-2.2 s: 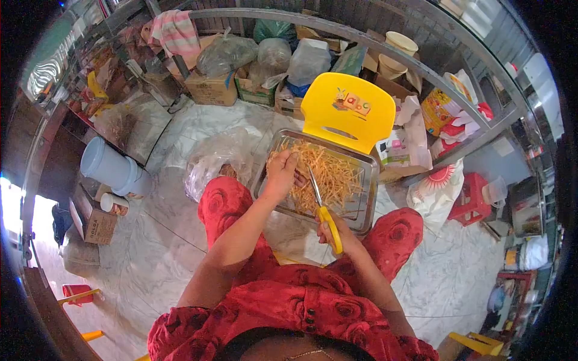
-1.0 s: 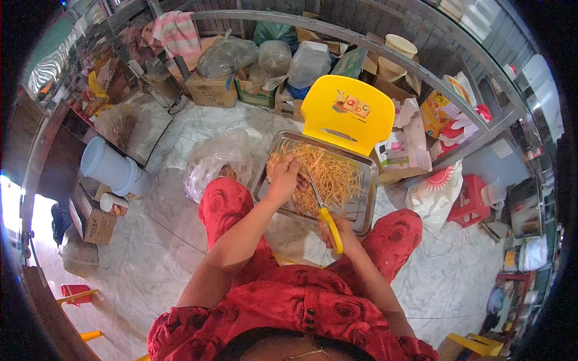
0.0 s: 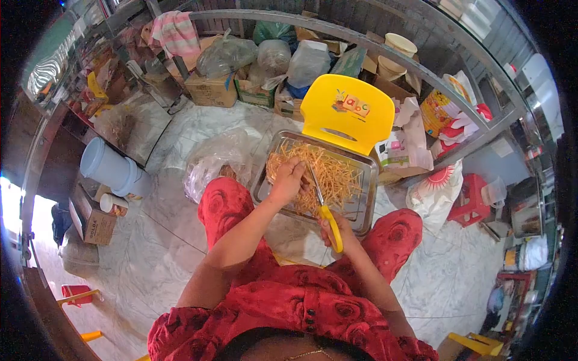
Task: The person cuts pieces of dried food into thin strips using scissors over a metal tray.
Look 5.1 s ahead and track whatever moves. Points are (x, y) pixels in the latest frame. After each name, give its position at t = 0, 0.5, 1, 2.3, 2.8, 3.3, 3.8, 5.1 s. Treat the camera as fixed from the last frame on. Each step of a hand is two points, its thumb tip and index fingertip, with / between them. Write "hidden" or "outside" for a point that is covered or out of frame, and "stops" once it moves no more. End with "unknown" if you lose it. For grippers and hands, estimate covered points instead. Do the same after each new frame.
orange dried food piece: (304, 173) (311, 180) (313, 180) (297, 169) (301, 171) (301, 171) (300, 170) (314, 181)
left hand: (303, 164)/(304, 172) (310, 174)/(313, 178) (311, 175)/(313, 181) (295, 155)/(297, 161) (300, 160)/(301, 165) (301, 160)/(302, 163) (299, 160)/(298, 166) (312, 175)/(313, 181)

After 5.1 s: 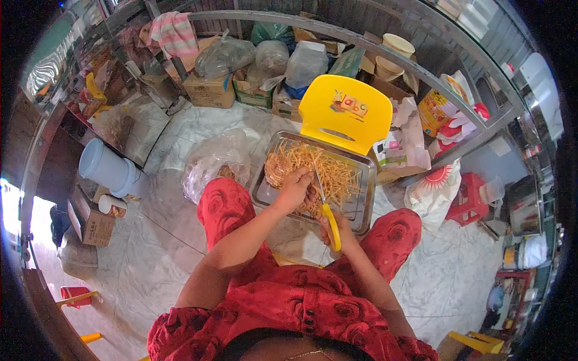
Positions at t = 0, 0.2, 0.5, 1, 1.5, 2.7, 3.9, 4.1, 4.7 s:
orange dried food piece: (312, 180) (313, 181) (316, 186) (303, 171) (300, 170) (304, 171) (307, 172) (310, 176) (317, 181)
left hand: (311, 175)/(312, 181) (311, 176)/(313, 182) (317, 181)/(316, 189) (302, 162)/(303, 169) (299, 158)/(299, 164) (303, 162)/(302, 170) (305, 165)/(306, 172) (308, 168)/(308, 175) (314, 175)/(314, 182)

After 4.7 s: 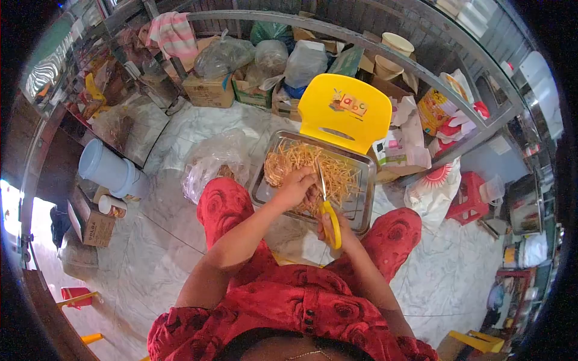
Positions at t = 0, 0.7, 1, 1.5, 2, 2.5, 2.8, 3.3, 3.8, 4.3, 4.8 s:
orange dried food piece: (316, 180) (310, 175) (302, 169) (300, 168) (303, 168) (304, 169) (304, 169) (306, 171) (307, 171) (307, 170) (314, 178)
left hand: (313, 174)/(314, 181) (310, 169)/(312, 175) (301, 158)/(301, 164) (300, 158)/(301, 162) (303, 160)/(302, 166) (302, 161)/(303, 166) (302, 161)/(302, 167) (306, 165)/(306, 171) (307, 165)/(306, 172) (305, 165)/(307, 171) (312, 173)/(314, 179)

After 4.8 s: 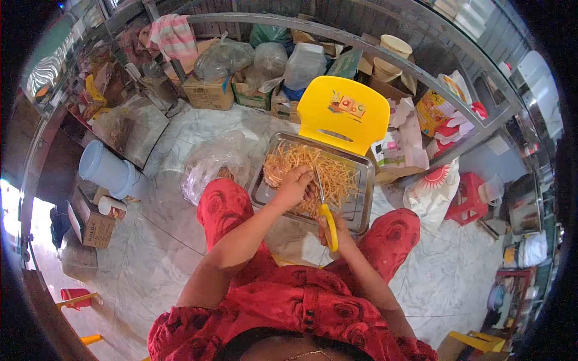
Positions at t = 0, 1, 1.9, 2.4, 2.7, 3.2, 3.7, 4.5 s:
orange dried food piece: (312, 179) (308, 172) (305, 168) (305, 169) (305, 168) (311, 176) (312, 177) (318, 184)
left hand: (311, 174)/(312, 180) (307, 167)/(310, 173) (304, 162)/(305, 168) (305, 165)/(306, 170) (305, 164)/(306, 170) (310, 171)/(310, 177) (311, 172)/(312, 179) (318, 180)/(318, 187)

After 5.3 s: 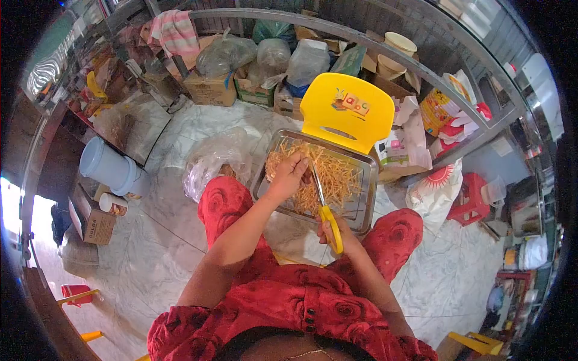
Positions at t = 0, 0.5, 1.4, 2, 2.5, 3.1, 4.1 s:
orange dried food piece: (308, 165) (312, 170) (315, 176) (320, 180) (320, 180) (311, 165) (312, 171)
left hand: (307, 161)/(307, 167) (311, 166)/(309, 174) (314, 171)/(314, 178) (318, 176)/(320, 180) (318, 176)/(319, 181) (309, 163)/(310, 169) (310, 169)/(311, 175)

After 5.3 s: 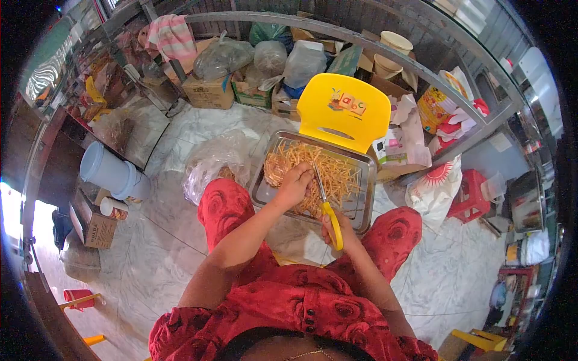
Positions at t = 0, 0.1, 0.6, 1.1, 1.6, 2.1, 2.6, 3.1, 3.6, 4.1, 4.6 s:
yellow-handled scissors: (326, 207) (327, 207) (328, 205) (328, 205) (324, 207) (325, 206) (333, 206) (349, 205) (351, 207) (318, 209) (305, 205)
orange dried food piece: hidden hidden hidden hidden hidden hidden hidden (277, 165) (278, 168) (284, 169) (286, 174)
left hand: (310, 173)/(312, 178) (310, 173)/(312, 177) (315, 177)/(317, 181) (308, 169)/(310, 174) (308, 168)/(309, 172) (309, 171)/(310, 176) (302, 166)/(303, 171) (281, 169)/(276, 157) (285, 180)/(275, 162) (283, 181)/(283, 176) (284, 175)/(281, 169)
right hand: (323, 215)/(322, 219) (323, 215)/(322, 220) (324, 213)/(321, 215) (324, 214)/(320, 215) (322, 217)/(317, 217) (322, 215)/(319, 217) (330, 212)/(324, 218) (344, 211)/(340, 214) (347, 213)/(343, 217) (327, 207)/(314, 221) (313, 201)/(301, 224)

